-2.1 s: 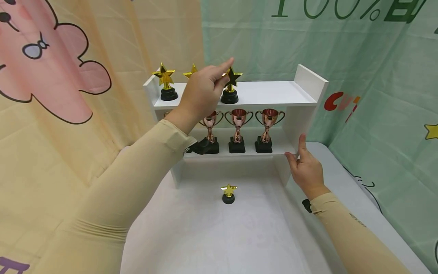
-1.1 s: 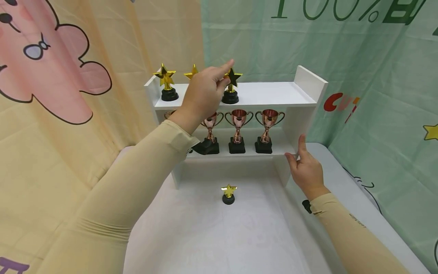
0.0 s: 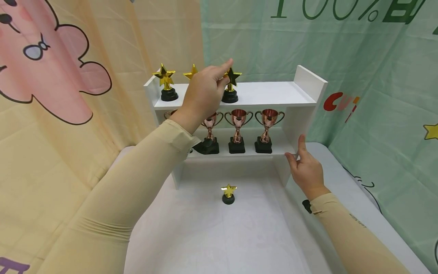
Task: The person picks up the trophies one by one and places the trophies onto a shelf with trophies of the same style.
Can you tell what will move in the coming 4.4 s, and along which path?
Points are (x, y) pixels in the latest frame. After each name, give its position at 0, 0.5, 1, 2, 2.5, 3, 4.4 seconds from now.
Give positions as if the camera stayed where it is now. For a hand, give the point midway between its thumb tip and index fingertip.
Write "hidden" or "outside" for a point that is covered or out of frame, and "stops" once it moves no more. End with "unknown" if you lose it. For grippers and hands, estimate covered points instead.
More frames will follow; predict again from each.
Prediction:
left hand: (229, 67) (229, 67) (229, 67) (228, 136) (229, 177) (228, 182) (232, 188)

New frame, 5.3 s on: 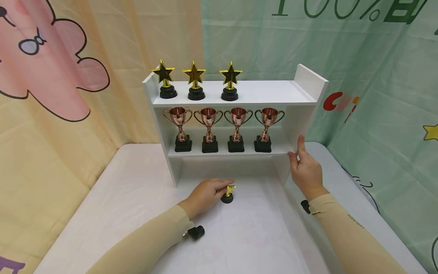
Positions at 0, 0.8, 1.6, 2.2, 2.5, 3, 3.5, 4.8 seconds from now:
gold star trophy with black base: (228, 193) (228, 193) (228, 193) (228, 191) (229, 189) (231, 188) (234, 186) (243, 165)
left hand: (229, 187) (229, 187) (229, 187) (230, 184) (230, 181) (232, 180) (236, 176) (247, 154)

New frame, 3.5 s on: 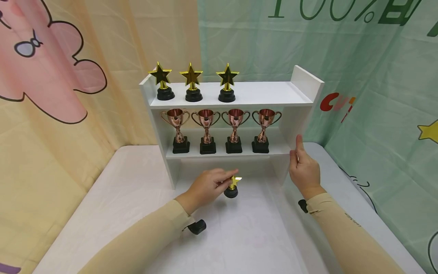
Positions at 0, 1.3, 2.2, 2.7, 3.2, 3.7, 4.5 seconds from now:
gold star trophy with black base: (232, 186) (241, 165) (252, 141) (260, 110) (264, 93) (268, 84) (268, 85)
left hand: (234, 177) (244, 155) (256, 128) (267, 94) (271, 75) (275, 65) (275, 67)

